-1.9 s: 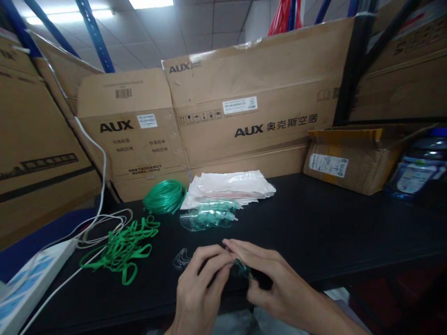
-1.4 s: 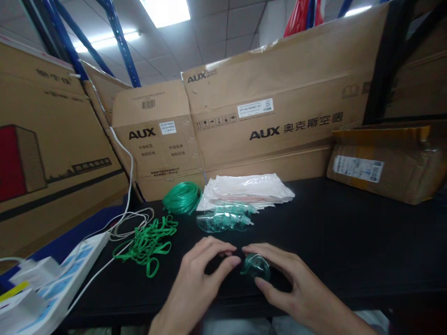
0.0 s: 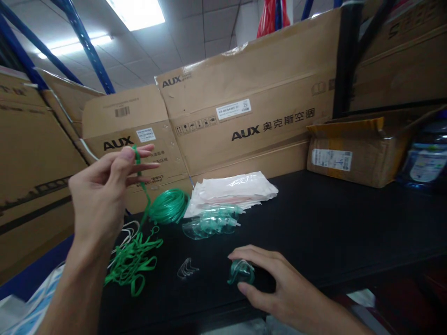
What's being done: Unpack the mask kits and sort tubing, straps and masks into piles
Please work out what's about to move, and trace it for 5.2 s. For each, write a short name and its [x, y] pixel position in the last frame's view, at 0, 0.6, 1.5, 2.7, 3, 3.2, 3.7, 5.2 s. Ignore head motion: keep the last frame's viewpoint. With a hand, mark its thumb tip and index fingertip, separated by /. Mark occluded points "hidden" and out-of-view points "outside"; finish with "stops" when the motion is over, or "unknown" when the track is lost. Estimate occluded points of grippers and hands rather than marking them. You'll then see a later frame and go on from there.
clear green oxygen mask: [242, 273] [256, 263] [256, 270] [264, 277] [265, 272] [258, 260] [255, 250] [247, 256]
green elastic strap: [145, 191] [236, 237] [237, 249] [248, 241] [250, 240] [239, 239] [239, 241] [230, 241]
left hand: [134, 148]/[147, 154] [234, 232]/[235, 225] [234, 246]/[237, 248] [245, 277]/[252, 265] [253, 281]/[254, 254] [241, 262]/[244, 251] [237, 254]/[244, 249] [238, 259]/[242, 253]
right hand: [240, 289]/[228, 261] [251, 254]/[245, 253] [248, 259]/[239, 251] [248, 281]/[247, 280] [248, 271]/[245, 271] [251, 251]/[243, 252] [255, 235]/[241, 235] [246, 260]/[241, 245]

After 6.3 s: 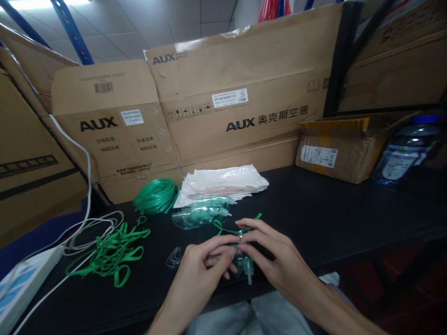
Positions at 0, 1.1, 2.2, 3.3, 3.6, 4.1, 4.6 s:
clear green oxygen mask: [244, 259] [244, 263] [242, 251] [248, 251] [252, 243] [248, 228] [249, 235]
green elastic strap: [228, 231] [233, 238] [237, 244] [232, 250] [240, 252] [235, 253] [235, 259]
left hand: [236, 250]/[241, 241] [235, 261]/[238, 247] [238, 259]/[241, 244] [255, 213]/[262, 217] [242, 203]/[252, 205] [224, 231]/[226, 232] [221, 240]/[224, 244]
right hand: [243, 244]/[239, 248] [247, 244]/[240, 253] [253, 241]/[251, 244] [249, 271]/[236, 232] [254, 257]/[242, 225] [243, 250]/[250, 220] [241, 259]/[252, 227]

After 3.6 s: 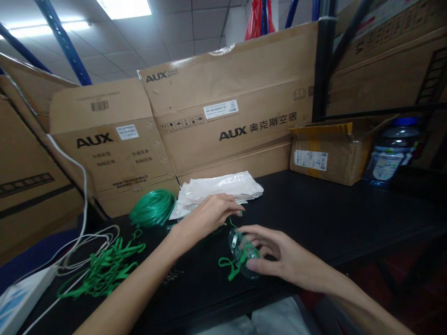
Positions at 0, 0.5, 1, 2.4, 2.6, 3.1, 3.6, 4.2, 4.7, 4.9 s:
clear green oxygen mask: [244, 254] [240, 239] [241, 246] [237, 262] [235, 263] [238, 270] [242, 265] [237, 271] [233, 264] [232, 261]
green elastic strap: [233, 264] [227, 266] [228, 272] [220, 277] [221, 277] [224, 278] [228, 273] [218, 269] [221, 263] [215, 269]
left hand: [234, 213]/[245, 214] [217, 243]/[219, 244] [214, 252]/[218, 256] [218, 252]/[222, 256] [220, 254]/[224, 251] [232, 267]/[234, 251] [236, 276]/[235, 256] [225, 267]/[228, 262] [220, 267]/[224, 261] [219, 266]/[223, 261]
right hand: [246, 270]/[234, 235] [235, 263]/[242, 229] [232, 272]/[244, 237] [233, 277]/[240, 258] [240, 274]/[236, 264] [234, 265]/[229, 258] [232, 255]/[236, 259] [238, 252]/[238, 267] [257, 237]/[258, 248] [251, 243]/[250, 250]

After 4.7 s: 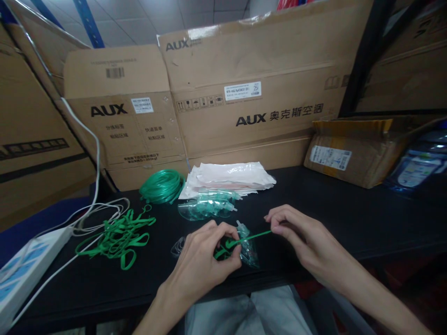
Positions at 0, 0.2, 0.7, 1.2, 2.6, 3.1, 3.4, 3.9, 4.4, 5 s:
clear green oxygen mask: [246, 247] [245, 244] [260, 214] [280, 200] [272, 207] [272, 208] [272, 208] [276, 205] [310, 209] [275, 272]
green elastic strap: [234, 244] [227, 248] [242, 229] [267, 222] [277, 253] [277, 255] [277, 255] [276, 253] [296, 239] hidden
coil of green tubing: hidden hidden hidden hidden [162, 179] [163, 171] [163, 172] [150, 142] [243, 237] [246, 245]
left hand: [232, 247]/[236, 242] [231, 246]/[236, 243] [232, 241]/[236, 223] [233, 235]/[233, 224] [167, 166]/[163, 167] [169, 164]/[160, 170] [171, 162]/[166, 169] [151, 110]/[170, 121] [276, 256]/[269, 247] [216, 227]/[225, 226]
right hand: [274, 224]/[275, 235] [267, 229]/[265, 235] [261, 220]/[266, 208] [285, 198]/[280, 194] [273, 208]/[263, 206] [272, 209]/[264, 207] [271, 209]/[263, 207] [277, 205]/[270, 203] [302, 198]/[301, 195] [268, 283]/[256, 267]

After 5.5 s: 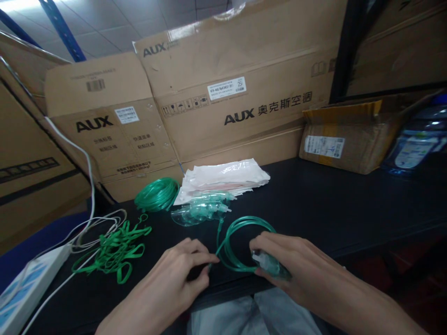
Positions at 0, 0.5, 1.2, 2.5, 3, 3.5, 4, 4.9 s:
clear green oxygen mask: [271, 265] [275, 266] [277, 230] [276, 257] [273, 257] [273, 259] [272, 261] [271, 257]
green elastic strap: hidden hidden [322, 293] [302, 290] hidden hidden hidden [297, 295]
coil of green tubing: [246, 244] [245, 249] [232, 240] [231, 240] [229, 241] [228, 242] stops
left hand: [203, 265]/[220, 263] [229, 268]/[232, 267] [247, 268]/[252, 259] [247, 266]/[249, 262] [247, 265]/[247, 262] [247, 266]/[246, 264] [249, 268]/[248, 268] [243, 264]/[246, 259]
right hand: [261, 274]/[250, 261] [264, 277]/[251, 263] [260, 240]/[265, 228] [263, 273]/[253, 262] [260, 266]/[260, 268] [260, 267]/[258, 270] [260, 269]/[259, 272] [257, 261]/[261, 265]

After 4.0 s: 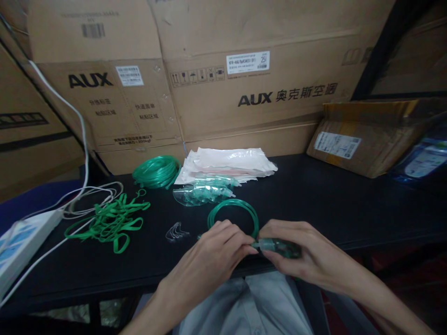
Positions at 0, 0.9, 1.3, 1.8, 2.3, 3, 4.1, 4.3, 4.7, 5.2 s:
green elastic strap: hidden [303, 281] [308, 283] [314, 285] [319, 287] [312, 286] [308, 285] [306, 284] [313, 296] [311, 289]
left hand: [253, 251]/[252, 252] [248, 248]/[250, 243] [246, 246]/[248, 254] [247, 244]/[248, 256] [260, 242]/[253, 245] [251, 240]/[253, 244] [253, 243]/[252, 252] [251, 242]/[255, 248] [249, 238]/[255, 236] [251, 231]/[252, 231]
right hand: [265, 254]/[263, 257] [263, 246]/[266, 250] [265, 252]/[263, 254] [263, 254]/[260, 255] [266, 242]/[267, 250] [263, 243]/[264, 248] [265, 247]/[266, 250] [265, 246]/[266, 249] [260, 236]/[264, 252] [259, 229]/[263, 245]

